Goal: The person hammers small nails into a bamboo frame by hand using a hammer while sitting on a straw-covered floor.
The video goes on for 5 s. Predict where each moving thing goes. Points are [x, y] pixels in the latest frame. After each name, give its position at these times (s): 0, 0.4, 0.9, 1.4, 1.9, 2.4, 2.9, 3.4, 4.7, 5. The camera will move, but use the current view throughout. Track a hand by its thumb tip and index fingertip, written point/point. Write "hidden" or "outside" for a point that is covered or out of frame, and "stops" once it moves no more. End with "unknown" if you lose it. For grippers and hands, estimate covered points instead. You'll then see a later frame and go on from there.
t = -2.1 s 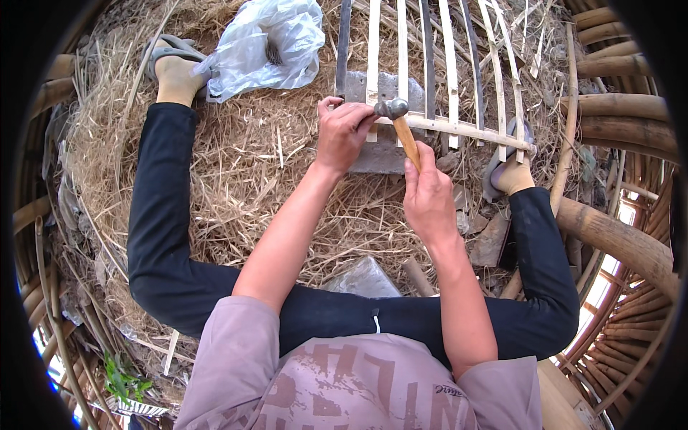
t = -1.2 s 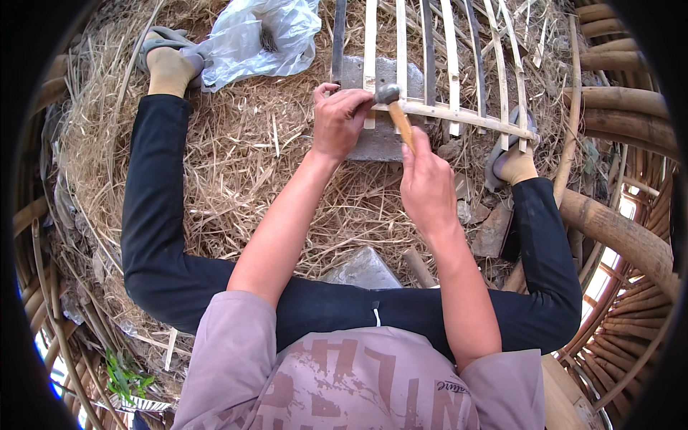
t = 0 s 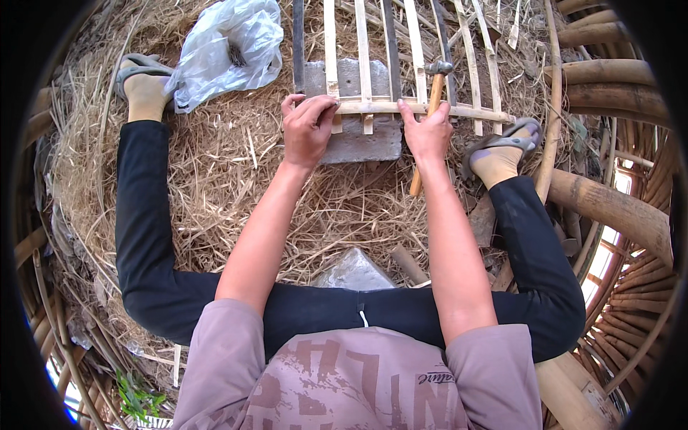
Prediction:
ball-peen hammer with wooden handle: [434, 103] [433, 102] [432, 101] [432, 103] [431, 102] [432, 101] [432, 99] [426, 100] [431, 55] [428, 59]
slatted bamboo frame: [396, 62] [396, 63] [396, 62] [395, 62] [394, 61] [394, 61] [394, 60] [393, 60] [391, 49] [394, 52]
right hand: [400, 104]/[435, 106] [399, 103]/[433, 107] [399, 101]/[434, 105] [400, 103]/[433, 107] [399, 102]/[432, 106] [401, 103]/[433, 105] [404, 103]/[434, 106] [400, 102]/[432, 102] [403, 49]/[422, 64] [406, 56]/[414, 74]

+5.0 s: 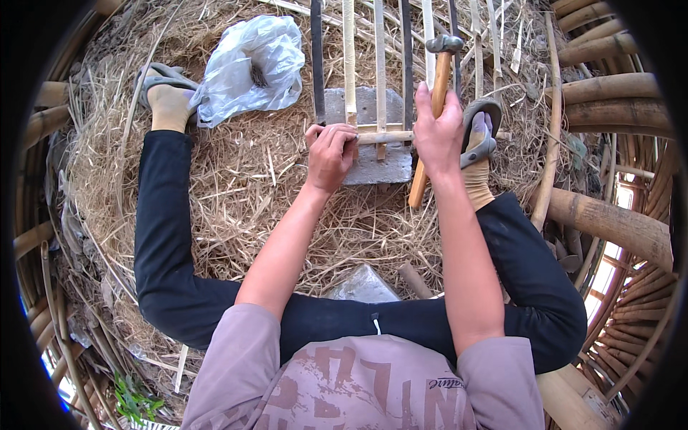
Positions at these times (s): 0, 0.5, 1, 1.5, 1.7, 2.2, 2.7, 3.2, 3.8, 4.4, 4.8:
ball-peen hammer with wooden handle: [439, 90] [406, 168] [381, 168] [381, 172] [379, 171] [385, 181] [373, 173] [386, 189] [379, 168] [376, 168] [379, 177]
slatted bamboo frame: [407, 82] [409, 83] [406, 87] [407, 89] [407, 90] [409, 93] [410, 97] [408, 102] [410, 103] [410, 109] [405, 112]
right hand: [419, 88]/[426, 104] [401, 181]/[403, 189] [378, 187]/[385, 182] [375, 190]/[382, 182] [374, 191]/[381, 186] [375, 195]/[381, 193] [372, 197]/[379, 193] [373, 194]/[381, 190] [373, 190]/[381, 190] [373, 191]/[381, 190] [371, 196]/[378, 195]

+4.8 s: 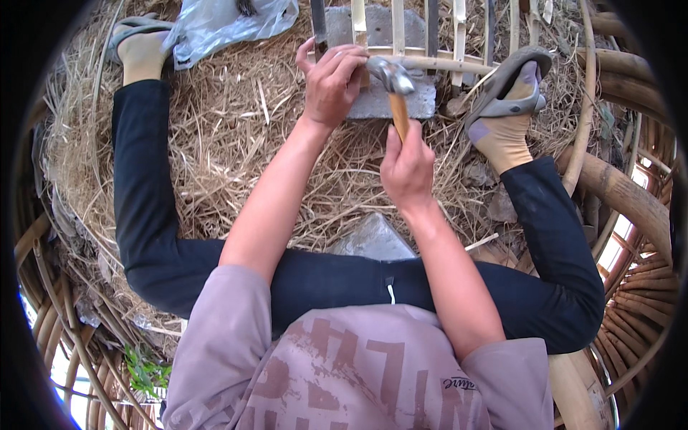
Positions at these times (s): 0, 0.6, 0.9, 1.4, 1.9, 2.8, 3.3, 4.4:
ball-peen hammer with wooden handle: [399, 106] [422, 72] [449, 57] [430, 44] [433, 45] [434, 44] [420, 70] [415, 81]
slatted bamboo frame: [431, 34] [436, 30] [432, 25] [430, 17] [430, 18] [433, 17] [433, 12] [431, 25]
left hand: [363, 66]/[368, 63] [363, 59]/[367, 58] [365, 52]/[367, 51] [366, 54]/[364, 51] [374, 58]/[363, 48] [370, 52]/[364, 51] stops
right hand: [388, 129]/[397, 128] [411, 92]/[416, 101] [436, 62]/[441, 70] [421, 54]/[427, 63] [424, 55]/[429, 66] [427, 57]/[431, 68] [419, 93]/[424, 100] [407, 106]/[417, 103]

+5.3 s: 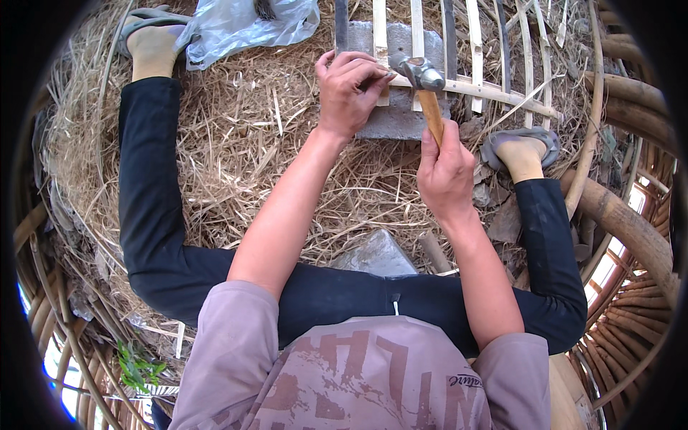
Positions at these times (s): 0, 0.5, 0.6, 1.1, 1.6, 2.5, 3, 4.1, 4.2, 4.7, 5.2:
ball-peen hammer with wooden handle: [429, 104] [434, 108] [414, 106] [430, 113] [412, 101] [421, 106] [452, 105] [434, 100] [450, 113] [416, 103] [440, 101]

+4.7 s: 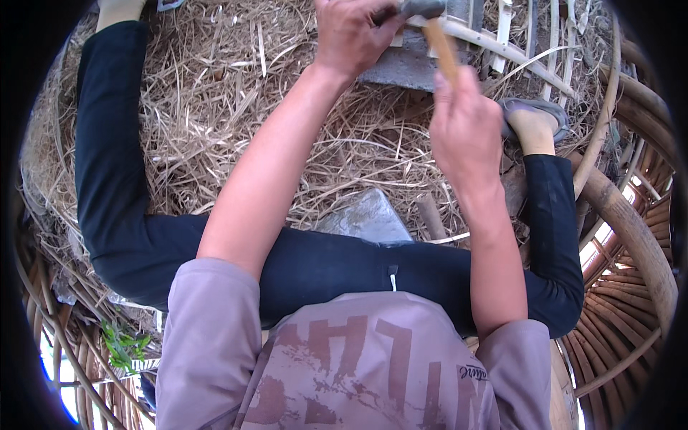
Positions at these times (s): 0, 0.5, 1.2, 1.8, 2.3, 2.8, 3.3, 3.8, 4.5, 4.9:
ball-peen hammer with wooden handle: [440, 45] [472, 48] [475, 43] [454, 49] [443, 47] [456, 50] [458, 48] [452, 49] stops
left hand: [405, 14]/[394, 18] [405, 13]/[401, 13] [413, 36]/outside [413, 40]/outside [417, 45]/outside [426, 22]/outside [416, 11]/outside [411, 15]/[411, 4] [405, 18]/[397, 18] [401, 19]/[394, 21]
right hand: [448, 77]/[458, 81] [450, 76]/[458, 82] [459, 75]/[465, 87] [446, 77]/[452, 87] [438, 75]/[446, 86] [447, 77]/[453, 87] [451, 75]/[458, 87] [447, 76]/[453, 87] [446, 77]/[453, 89] [445, 81]/[451, 94]

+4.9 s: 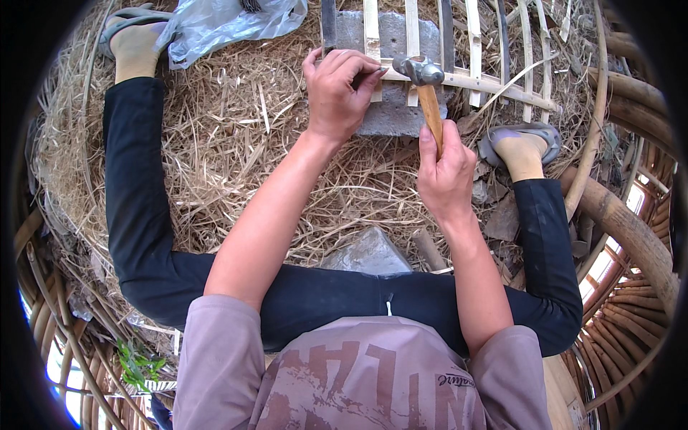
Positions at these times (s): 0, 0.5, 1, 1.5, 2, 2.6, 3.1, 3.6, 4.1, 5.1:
ball-peen hammer with wooden handle: [427, 100] [419, 102] [423, 106] [427, 102] [425, 100] [461, 109] [407, 99] [452, 100] [417, 96] [430, 93]
right hand: [422, 128]/[430, 138] [415, 131]/[425, 135] [417, 132]/[425, 131] [420, 131]/[428, 128] [419, 130]/[428, 134] [420, 126]/[430, 122] [421, 128]/[430, 122] [414, 123]/[427, 120] [413, 125]/[424, 123] [417, 124]/[428, 126]

